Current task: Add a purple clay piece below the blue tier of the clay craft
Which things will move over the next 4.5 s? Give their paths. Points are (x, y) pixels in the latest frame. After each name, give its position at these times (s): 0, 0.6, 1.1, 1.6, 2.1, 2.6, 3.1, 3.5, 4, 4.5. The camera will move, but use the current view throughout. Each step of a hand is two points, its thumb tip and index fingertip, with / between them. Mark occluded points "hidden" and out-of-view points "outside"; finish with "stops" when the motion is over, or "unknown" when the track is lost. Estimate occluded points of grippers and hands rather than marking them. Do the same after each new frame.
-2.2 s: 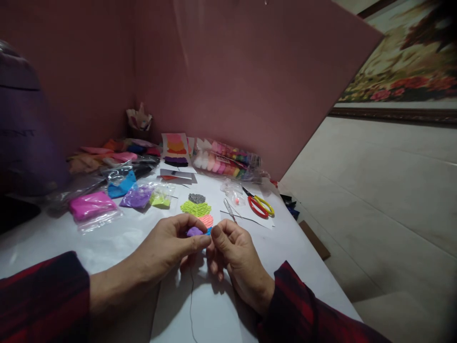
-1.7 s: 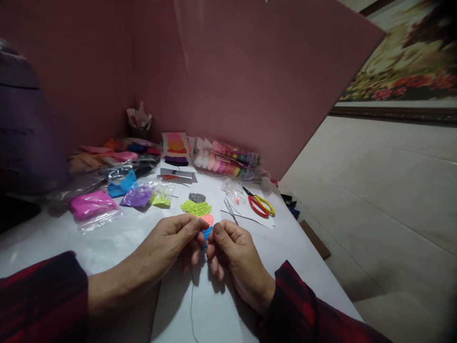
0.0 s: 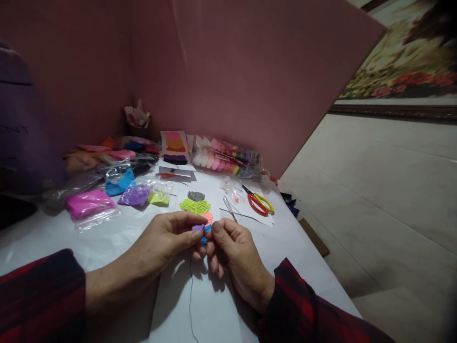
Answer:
small purple clay piece: (198, 229) (197, 230) (200, 230) (195, 226) (194, 224) (189, 223) (188, 223) (188, 224) (190, 232) (191, 234)
left hand: (211, 232)/(209, 223) (213, 234)/(204, 230) (209, 226)/(206, 224) (202, 219)/(205, 217) (201, 220)/(202, 219) (204, 223)/(202, 221) (206, 222)/(202, 221) (206, 223)/(198, 228) (208, 232)/(202, 237) (210, 229)/(204, 243)

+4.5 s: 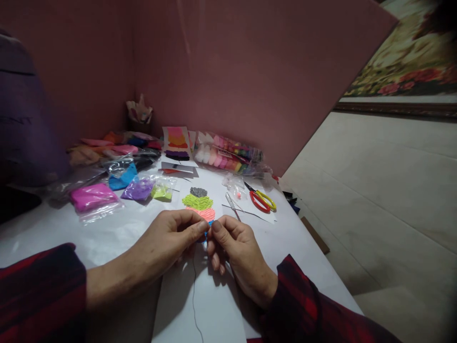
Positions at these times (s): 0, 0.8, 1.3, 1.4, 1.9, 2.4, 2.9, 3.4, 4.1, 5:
left hand: (214, 224)/(208, 237) (213, 235)/(208, 234) (213, 234)/(209, 235) (214, 232)/(209, 235) (210, 237)/(209, 235) (210, 237)/(209, 235) (211, 240)/(209, 238) (211, 243)/(209, 240) (212, 224)/(208, 228) (212, 229)/(208, 222)
right hand: (211, 219)/(211, 238) (212, 219)/(211, 237) (211, 219)/(212, 238) (211, 220)/(212, 239) (211, 220)/(211, 238) (211, 221)/(211, 239) (211, 220)/(211, 239) (210, 221)/(210, 239) (212, 219)/(211, 239) (223, 236)/(209, 248)

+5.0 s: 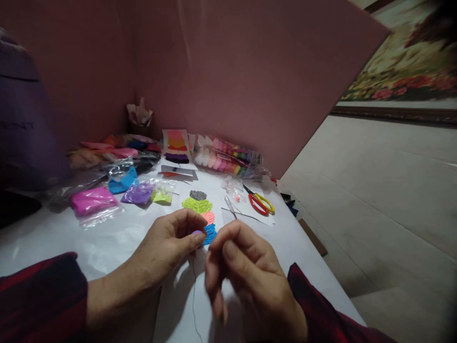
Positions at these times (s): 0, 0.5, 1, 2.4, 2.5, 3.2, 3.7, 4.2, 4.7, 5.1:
small purple clay piece: (199, 233) (197, 230) (195, 224) (193, 219) (201, 219) (221, 233) (213, 243) (218, 235) (207, 230) (197, 211)
left hand: (213, 234)/(208, 227) (208, 229)/(204, 224) (208, 229)/(204, 218) (205, 218)/(202, 213) (207, 213)/(206, 217) (209, 214)/(206, 223) (203, 213)/(201, 222) (210, 232)/(212, 228) (213, 229)/(210, 235) (200, 207)/(196, 208)

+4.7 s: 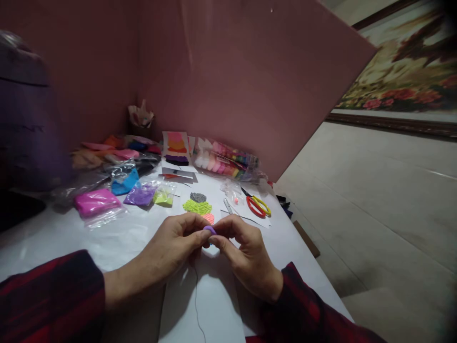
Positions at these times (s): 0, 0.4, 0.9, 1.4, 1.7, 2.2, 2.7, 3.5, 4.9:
small purple clay piece: (210, 231) (201, 213) (212, 216) (208, 218) (208, 222) (211, 222) (212, 212) stops
left hand: (216, 230)/(213, 236) (203, 209)/(199, 210) (212, 212)/(213, 214) (208, 214)/(205, 218) (217, 219)/(212, 218) (217, 218)/(211, 228) (210, 206)/(207, 205) (208, 205)/(203, 212) (211, 211)/(209, 210)
right hand: (212, 237)/(213, 235) (205, 218)/(207, 224) (212, 220)/(213, 221) (216, 220)/(211, 223) (215, 225)/(210, 222) (214, 229)/(208, 227) (215, 218)/(218, 214) (223, 209)/(224, 215) (214, 218)/(217, 212)

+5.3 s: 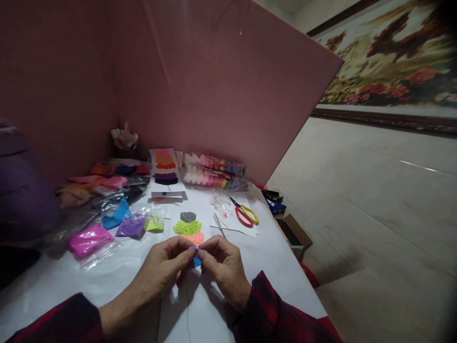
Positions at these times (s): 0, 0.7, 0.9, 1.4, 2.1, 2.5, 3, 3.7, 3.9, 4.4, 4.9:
small purple clay piece: (196, 250) (194, 251) (197, 250) (196, 238) (198, 249) (199, 246) (197, 251) (195, 250) (196, 252) (198, 251) (194, 243)
left hand: (202, 246)/(196, 254) (202, 253)/(199, 253) (203, 253)/(202, 252) (190, 236)/(189, 239) (201, 250)/(199, 253) (198, 247)/(199, 239) (202, 252)/(202, 253) (201, 249)/(200, 248) (202, 255)/(200, 252) (202, 253)/(201, 255) (197, 243)/(193, 246)
right hand: (198, 251)/(199, 252) (196, 255)/(195, 252) (198, 253)/(196, 251) (207, 238)/(208, 240) (201, 250)/(202, 251) (199, 252)/(199, 243) (198, 256)/(196, 252) (196, 256)/(197, 247) (196, 256)/(198, 251) (200, 254)/(199, 245) (207, 241)/(203, 238)

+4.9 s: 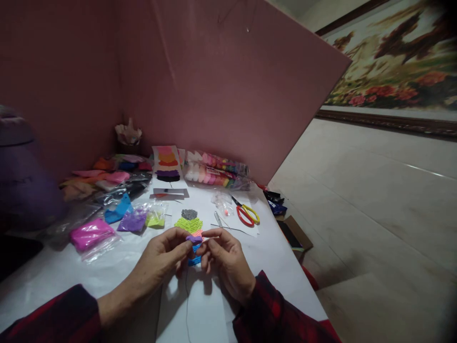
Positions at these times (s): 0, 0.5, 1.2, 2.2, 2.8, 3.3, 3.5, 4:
small purple clay piece: (195, 240) (195, 242) (196, 244) (197, 244) (199, 250) (196, 252) (199, 250) (200, 256)
left hand: (198, 240)/(194, 243) (199, 241)/(196, 243) (200, 244)/(198, 242) (200, 244)/(201, 242) (200, 249)/(198, 248) (203, 250)/(198, 253) (199, 244)/(195, 246) (202, 256)/(197, 255)
right hand: (208, 238)/(204, 235) (214, 235)/(205, 235) (218, 234)/(207, 232) (216, 238)/(204, 235) (197, 256)/(200, 248) (201, 256)/(199, 258) (204, 249)/(205, 254) (193, 262)/(198, 254)

